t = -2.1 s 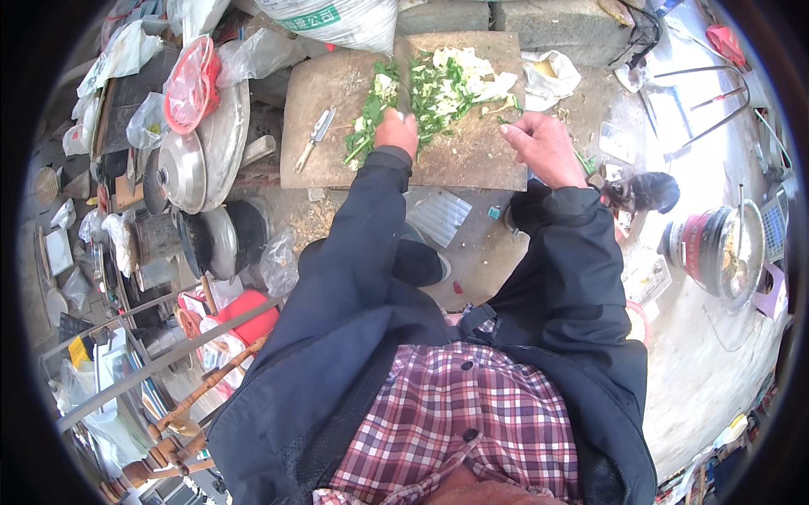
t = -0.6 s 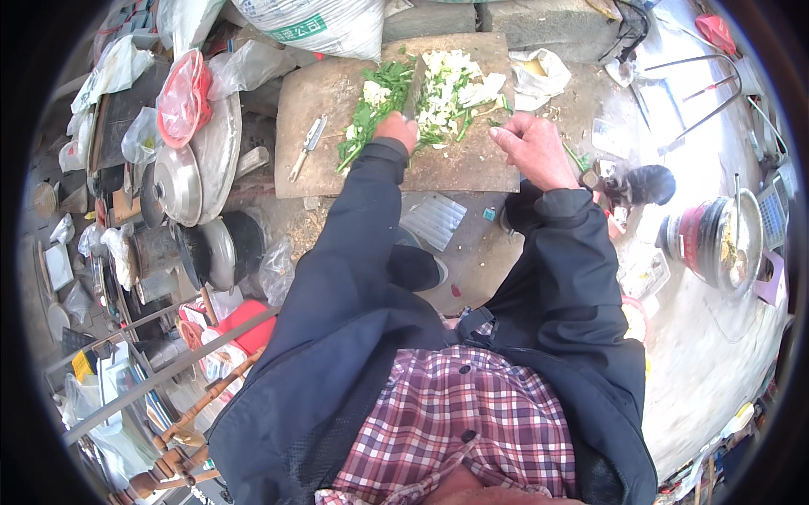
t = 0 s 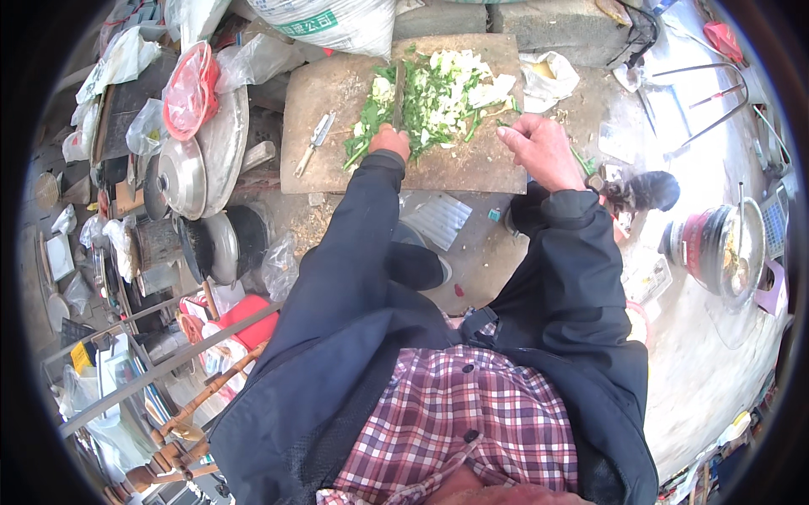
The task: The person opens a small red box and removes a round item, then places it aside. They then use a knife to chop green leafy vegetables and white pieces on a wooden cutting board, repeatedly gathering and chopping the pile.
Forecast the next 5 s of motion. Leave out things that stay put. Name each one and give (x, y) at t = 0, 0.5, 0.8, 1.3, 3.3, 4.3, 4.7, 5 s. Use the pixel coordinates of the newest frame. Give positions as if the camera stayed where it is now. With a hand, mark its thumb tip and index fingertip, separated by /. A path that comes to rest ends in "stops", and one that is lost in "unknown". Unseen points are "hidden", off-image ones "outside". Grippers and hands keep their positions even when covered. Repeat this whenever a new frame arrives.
metal cleaver: (399, 92) (387, 80) (393, 85) (386, 65) (434, 82) (374, 159) (397, 116) (400, 60)
left hand: (402, 124)/(387, 129) (390, 120)/(378, 124) (396, 119)/(381, 119) (402, 113)/(388, 116) (431, 129)/(415, 129) (390, 172)/(384, 180) (424, 133)/(415, 144) (407, 110)/(394, 108)

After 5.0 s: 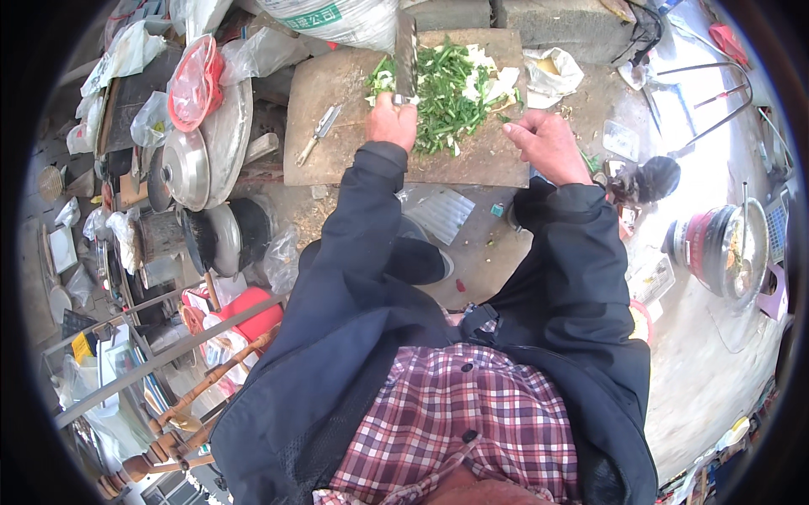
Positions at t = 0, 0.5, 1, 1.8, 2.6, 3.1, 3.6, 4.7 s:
metal cleaver: (404, 54) (427, 65) (431, 84) (464, 106) (402, 84) (366, 78) (382, 92) (367, 81)
left hand: (411, 104)/(398, 101) (430, 122)/(417, 124) (436, 136)/(421, 139) (457, 147)/(442, 145) (397, 126)/(387, 131) (380, 114)/(374, 125) (388, 125)/(378, 134) (375, 120)/(361, 126)
right hand: (509, 130)/(520, 139) (507, 127)/(520, 136) (503, 130)/(516, 140) (505, 128)/(516, 136) (482, 128)/(500, 133) (480, 126)/(498, 132) (501, 134)/(514, 144) (509, 137)/(520, 144)

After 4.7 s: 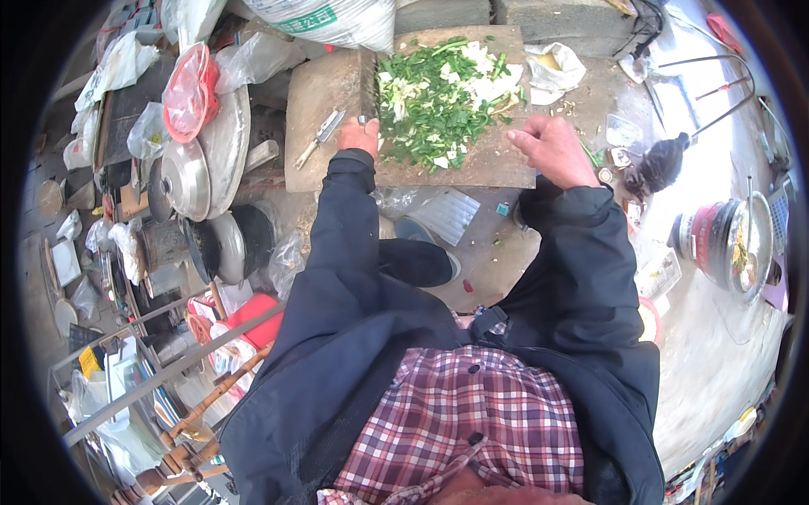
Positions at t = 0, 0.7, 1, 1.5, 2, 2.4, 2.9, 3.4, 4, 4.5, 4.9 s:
metal cleaver: (365, 82) (388, 86) (396, 69) (388, 57) (418, 84) (426, 83) (433, 60) (454, 96) (413, 63) (406, 80) (392, 78)
left hand: (375, 122)/(361, 128) (386, 133)/(366, 125) (396, 122)/(374, 123) (404, 108)/(392, 118) (417, 115)/(403, 124) (425, 115)/(409, 119) (428, 103)/(412, 105) (442, 124)/(425, 130) (418, 109)/(407, 117) (406, 109)/(392, 117) (395, 112)/(384, 122)

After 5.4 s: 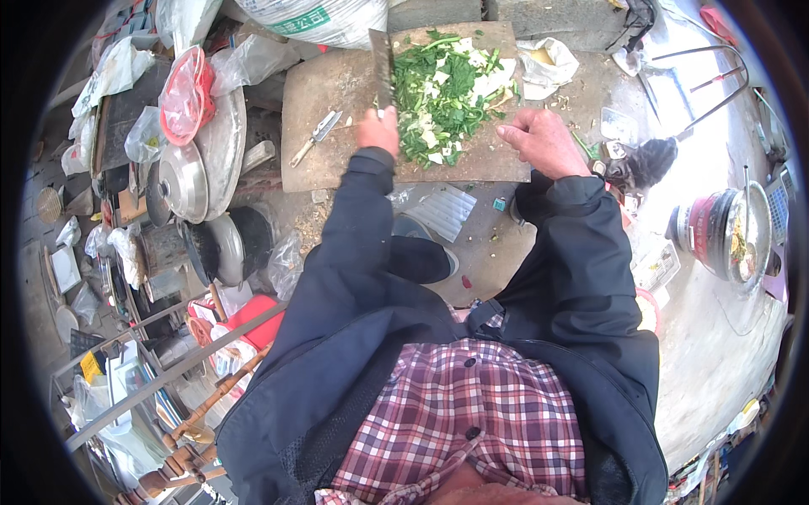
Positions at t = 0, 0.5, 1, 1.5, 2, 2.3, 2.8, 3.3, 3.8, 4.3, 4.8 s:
metal cleaver: (380, 68) (411, 90) (393, 78) (417, 148) (386, 55) (402, 83) (373, 64) (398, 94) (397, 74) (390, 55) (433, 85)
left hand: (392, 109)/(384, 117) (411, 125)/(399, 131) (395, 126)/(383, 130) (383, 175)/(373, 166) (379, 106)/(364, 108) (409, 115)/(395, 120) (386, 111)/(373, 118) (402, 128)/(387, 131) (400, 108)/(389, 113) (404, 102)/(392, 108) (431, 120)/(414, 122)

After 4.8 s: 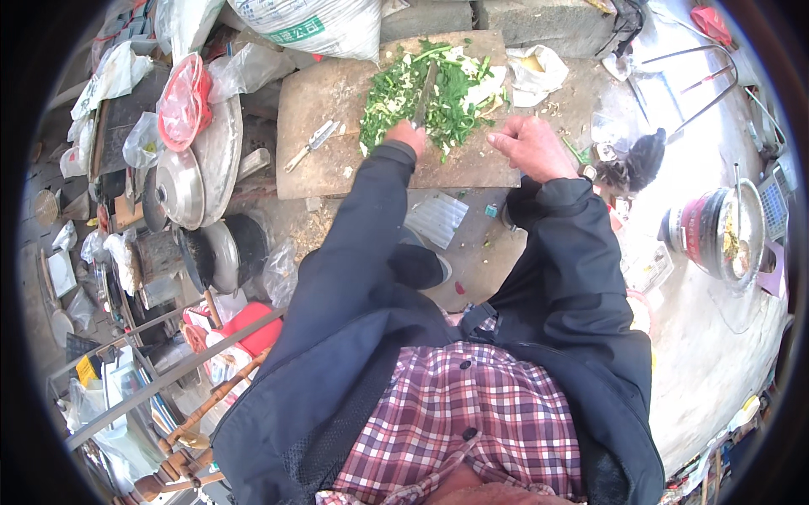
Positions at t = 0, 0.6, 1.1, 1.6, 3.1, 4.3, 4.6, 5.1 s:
metal cleaver: (425, 93) (400, 81) (394, 90) (371, 70) (412, 100) (396, 76) (394, 76) (430, 96)
left hand: (423, 128)/(407, 130) (407, 126)/(393, 130) (395, 123)/(382, 127) (384, 113)/(372, 121) (410, 132)/(396, 135) (402, 128)/(390, 130) (403, 123)/(389, 128) (423, 122)/(408, 127)

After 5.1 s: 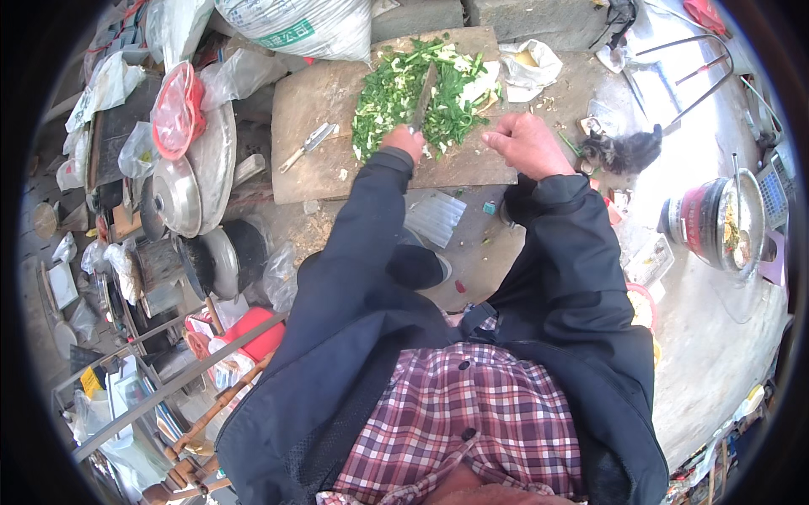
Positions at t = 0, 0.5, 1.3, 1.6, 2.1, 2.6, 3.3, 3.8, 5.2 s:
metal cleaver: (423, 95) (425, 79) (403, 87) (398, 77) (409, 97) (345, 171) (375, 104) (397, 99) (335, 115)
left hand: (418, 122)/(403, 127) (421, 123)/(404, 123) (405, 125)/(392, 130) (411, 124)/(398, 132) (411, 130)/(397, 133) (363, 187)/(367, 199) (397, 132)/(392, 141) (402, 133)/(388, 137) (348, 136)/(346, 145)

